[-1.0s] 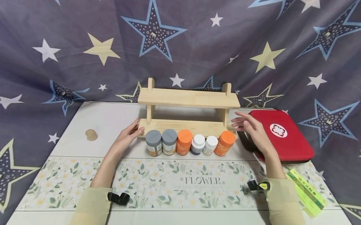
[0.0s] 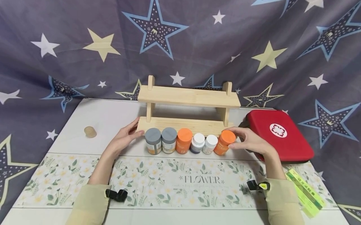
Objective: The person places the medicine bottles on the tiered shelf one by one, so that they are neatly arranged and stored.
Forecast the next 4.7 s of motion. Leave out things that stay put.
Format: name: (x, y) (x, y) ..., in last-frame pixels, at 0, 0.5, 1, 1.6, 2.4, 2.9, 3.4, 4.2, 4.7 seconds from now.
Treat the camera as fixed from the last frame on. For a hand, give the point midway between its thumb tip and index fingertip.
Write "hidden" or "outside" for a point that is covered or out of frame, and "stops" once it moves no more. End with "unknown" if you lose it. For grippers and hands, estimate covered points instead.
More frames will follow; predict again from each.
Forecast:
orange medicine bottle: (225, 142) (225, 142) (229, 138) (235, 124) (216, 96) (202, 83) (185, 73) (166, 79) (166, 80)
right hand: (222, 139) (222, 139) (228, 135) (233, 119) (214, 90) (199, 77) (181, 67) (161, 73) (160, 75)

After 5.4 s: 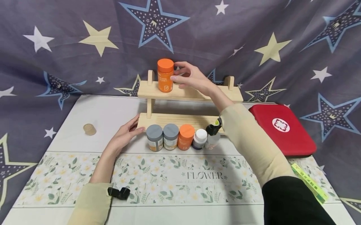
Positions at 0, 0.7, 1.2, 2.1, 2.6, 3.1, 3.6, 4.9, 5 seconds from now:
small white bottle with orange-marked label: (213, 141) (213, 141) (213, 141) (213, 141) (213, 141) (213, 140) (213, 140) (217, 132) (218, 130)
right hand: (170, 72) (191, 82) (202, 104) (210, 126) (209, 134) (208, 138) (208, 138) (214, 127) (215, 125)

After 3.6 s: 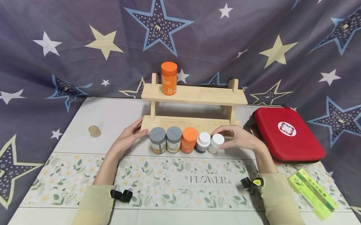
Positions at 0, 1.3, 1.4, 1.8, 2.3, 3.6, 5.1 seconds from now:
small white bottle with orange-marked label: (216, 144) (221, 136) (221, 133) (223, 126) (221, 111) (199, 82) (195, 84)
right hand: (212, 142) (217, 131) (218, 129) (221, 121) (218, 105) (195, 75) (191, 75)

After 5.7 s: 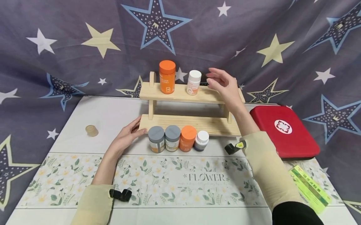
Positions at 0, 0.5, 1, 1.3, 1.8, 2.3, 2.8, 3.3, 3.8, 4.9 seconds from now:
white bottle with dark blue label: (201, 141) (201, 141) (201, 141) (201, 141) (201, 141) (201, 140) (201, 140) (203, 140) (205, 136) (222, 104)
right hand: (205, 76) (208, 95) (203, 113) (199, 123) (197, 133) (196, 136) (196, 136) (198, 136) (201, 131) (218, 97)

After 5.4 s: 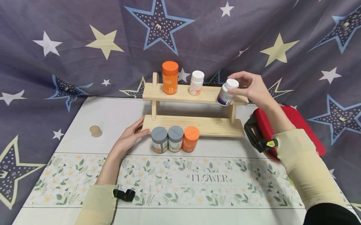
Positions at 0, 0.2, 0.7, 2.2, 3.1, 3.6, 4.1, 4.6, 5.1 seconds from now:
white bottle with dark blue label: (227, 92) (228, 88) (225, 86) stops
right hand: (224, 85) (224, 81) (222, 79) (235, 77) (212, 104) (199, 114) (187, 132) (186, 136) (187, 133)

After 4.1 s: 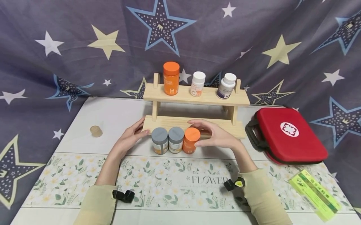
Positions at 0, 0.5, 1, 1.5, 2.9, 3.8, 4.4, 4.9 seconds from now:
orange medicine bottle: (191, 141) (191, 140) (192, 140) (202, 132) (225, 119) stops
right hand: (188, 133) (186, 137) (188, 135) (198, 125) (222, 112) (223, 110) (231, 99) (213, 102)

